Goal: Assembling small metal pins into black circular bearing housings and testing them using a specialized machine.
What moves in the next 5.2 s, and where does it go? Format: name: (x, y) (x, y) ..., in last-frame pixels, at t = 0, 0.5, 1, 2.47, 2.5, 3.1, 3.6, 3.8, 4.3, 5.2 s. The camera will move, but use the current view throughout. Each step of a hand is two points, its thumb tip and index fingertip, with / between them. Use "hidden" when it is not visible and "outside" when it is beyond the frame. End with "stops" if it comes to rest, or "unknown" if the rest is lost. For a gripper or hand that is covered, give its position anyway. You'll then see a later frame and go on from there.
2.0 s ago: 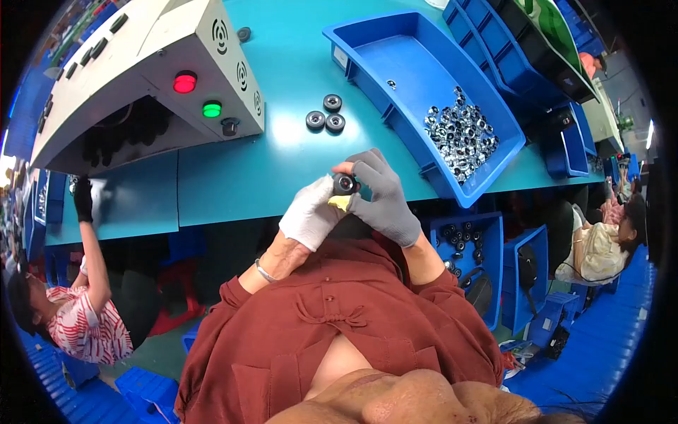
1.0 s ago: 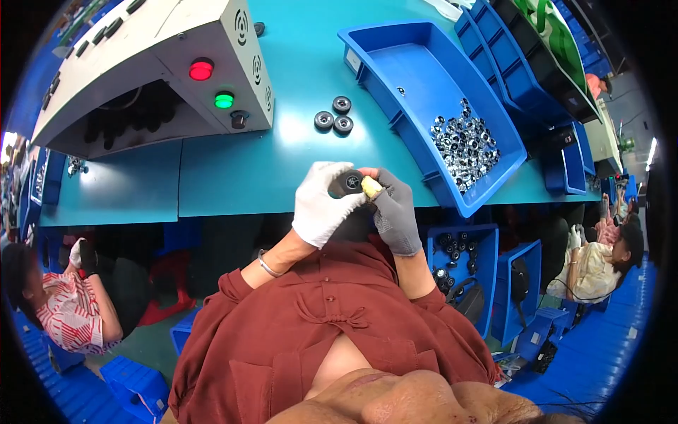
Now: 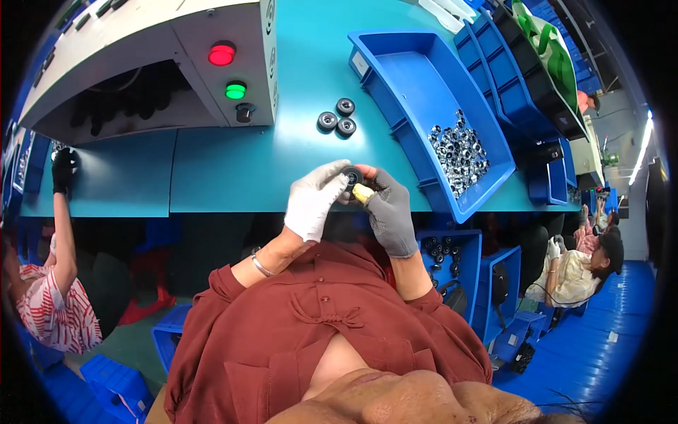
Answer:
black wheel with chrome hub: (352, 177) (357, 162) (358, 120) (350, 118) stops
black rubber tire: hidden hidden hidden (322, 165) (324, 162) (352, 171) (349, 168) (348, 168) (351, 172) (340, 174)
chrome wheel hub: hidden hidden hidden (454, 129) (452, 131) (368, 165) (373, 172) (353, 170) (352, 176) hidden
left hand: (346, 177)/(346, 164) (336, 166)/(338, 153) (182, 101)/(174, 84) (313, 172)/(323, 146) (315, 170)/(325, 146) (342, 170)/(349, 172) (337, 169)/(352, 155) (341, 172)/(352, 163) (349, 175)/(354, 166) (341, 174)/(340, 166)
right hand: (361, 190)/(352, 171) (368, 174)/(364, 155) (368, 135)/(362, 124) (455, 139)/(453, 126) (455, 141)/(452, 126) (372, 177)/(374, 160) (376, 181)/(376, 164) (365, 184)/(363, 167) (361, 188)/(365, 161) (354, 184)/(350, 163)

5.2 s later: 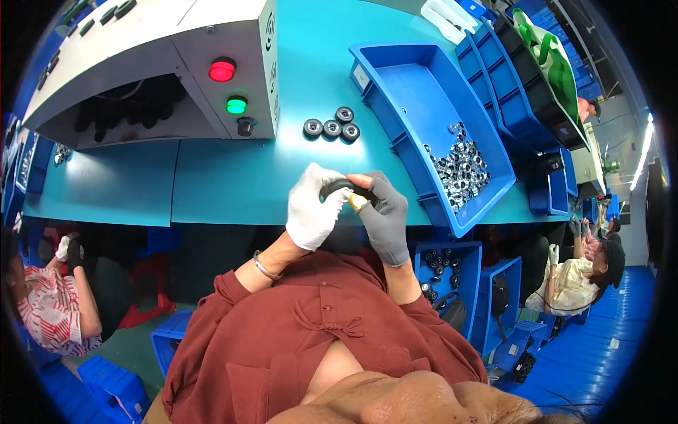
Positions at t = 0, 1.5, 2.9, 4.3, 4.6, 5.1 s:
left hand: (341, 189)/(340, 181) (334, 199)/(332, 184) (323, 191)/(328, 199) (327, 182)/(347, 185) (336, 188)/(346, 185) (344, 195)/(345, 190)
right hand: (354, 199)/(349, 178) (347, 202)/(339, 187) (352, 196)/(334, 186) (350, 208)/(347, 184) (352, 209)/(348, 178) (361, 198)/(348, 185)

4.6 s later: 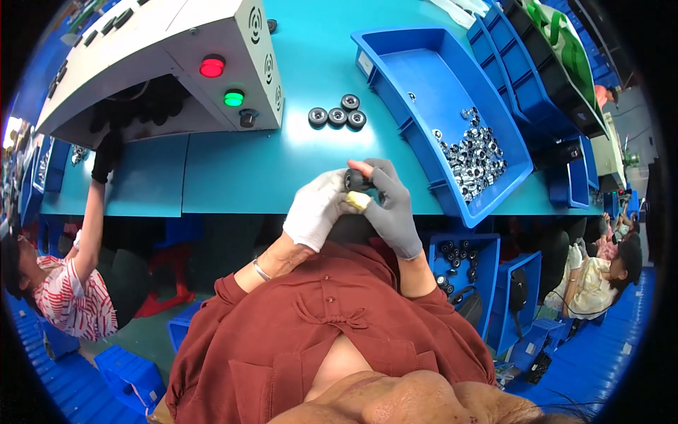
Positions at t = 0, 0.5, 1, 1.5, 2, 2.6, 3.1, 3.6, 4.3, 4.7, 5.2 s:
black rubber tire: (356, 180) (352, 184) (355, 178) (373, 139) stops
chrome wheel hub: (350, 180) (353, 180) (356, 179) (364, 156) (373, 135) stops
black rubber tire: hidden hidden hidden hidden hidden (246, 162) (333, 176) (343, 178) (353, 180) stops
chrome wheel hub: hidden hidden hidden hidden hidden (463, 121) (378, 171) (369, 174) (354, 179) stops
left hand: (341, 176)/(353, 173) (349, 183)/(352, 178) (345, 173)/(355, 175) (196, 104)/(191, 94) (214, 84)/(214, 78) (224, 168)/(242, 161) (311, 176)/(331, 174) (326, 175)/(342, 175) (355, 197)/(347, 162) (352, 190)/(344, 161) (359, 192)/(347, 166)
right hand: (357, 197)/(352, 165) (367, 186)/(355, 173) (366, 188)/(360, 167) (385, 150)/(376, 134) (471, 128)/(465, 114) (464, 122)/(464, 113) (380, 182)/(376, 162) (371, 183)/(368, 164) (364, 188)/(352, 171) (358, 194)/(346, 177) (362, 195)/(348, 177)

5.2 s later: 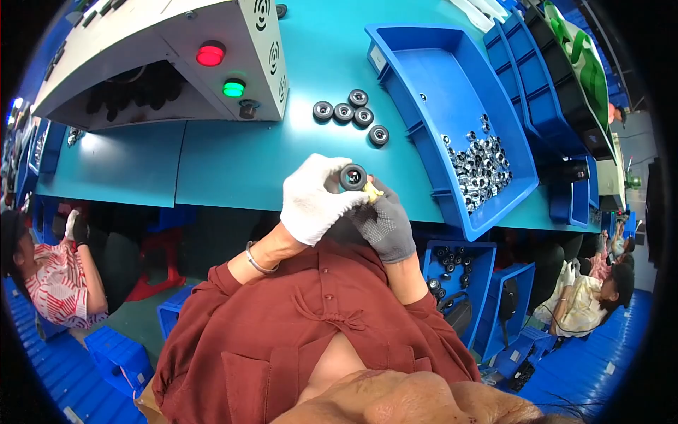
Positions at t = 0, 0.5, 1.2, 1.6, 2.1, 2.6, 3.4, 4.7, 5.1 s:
chrome wheel hub: (354, 177) (354, 181) (373, 187) (378, 188) (379, 183) (381, 184) (381, 185) (373, 189) (371, 189)
left hand: (361, 194)/(350, 166) (361, 199)/(350, 172) (362, 206)/(348, 178) (341, 175)/(353, 182) (330, 175)/(355, 181) (334, 176)/(361, 187) (338, 183)/(365, 186) (353, 200)/(346, 173) (355, 199)/(351, 173)
right hand: (363, 198)/(350, 177) (345, 212)/(348, 186) (355, 208)/(361, 192) (395, 195)/(376, 182) (387, 193)/(379, 177) (387, 195)/(380, 176) (390, 195)/(381, 177) (376, 199)/(378, 180) (374, 199)/(376, 182)

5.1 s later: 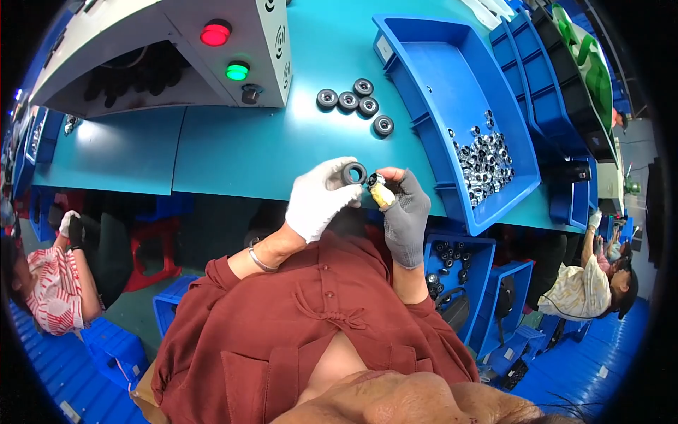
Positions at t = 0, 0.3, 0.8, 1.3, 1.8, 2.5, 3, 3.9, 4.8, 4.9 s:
chrome wheel hub: (375, 180) (376, 180) (371, 181) (367, 182) (365, 172) (366, 172) (366, 171) hidden (362, 171) (357, 169)
left hand: (358, 190)/(354, 163) (358, 191)/(357, 163) (365, 184)/(362, 177) (362, 184)/(361, 176) (348, 157)/(360, 163) (366, 172)/(364, 169) (357, 165)/(362, 166) (347, 168)/(351, 160) (344, 161)/(353, 165) (343, 161)/(353, 164)
right hand: (378, 190)/(380, 173) (375, 190)/(380, 173) (375, 200)/(376, 182) (369, 192)/(370, 174) (376, 179)/(368, 161) (380, 183)/(370, 165) (378, 180)/(375, 160) (363, 191)/(374, 180) (366, 185)/(372, 168) (366, 183)/(373, 169)

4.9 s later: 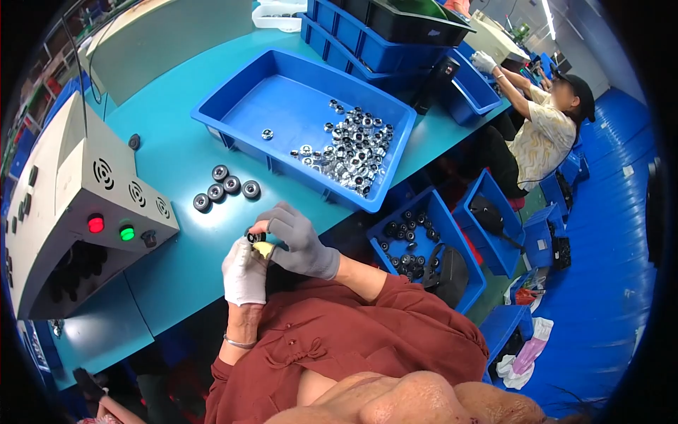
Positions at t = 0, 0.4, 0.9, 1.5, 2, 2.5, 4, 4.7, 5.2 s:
black rubber tire: (255, 236) (256, 236) (251, 240) (233, 219) (241, 226) (243, 233) (241, 240) (238, 241) (237, 245)
left hand: (241, 239)/(253, 235) (248, 237)/(253, 233) (252, 244)/(246, 235) (230, 218)/(226, 209) (244, 229)/(237, 223) (246, 230)/(239, 227) (243, 241)/(240, 237) (234, 244)/(232, 233) (238, 247)/(232, 238)
right hand: (264, 243)/(258, 231) (267, 247)/(264, 235) (263, 248)/(254, 233) (249, 223)/(238, 211) (255, 233)/(248, 220) (258, 239)/(251, 228) (261, 237)/(255, 231) (253, 244)/(257, 237) (255, 244)/(247, 236)

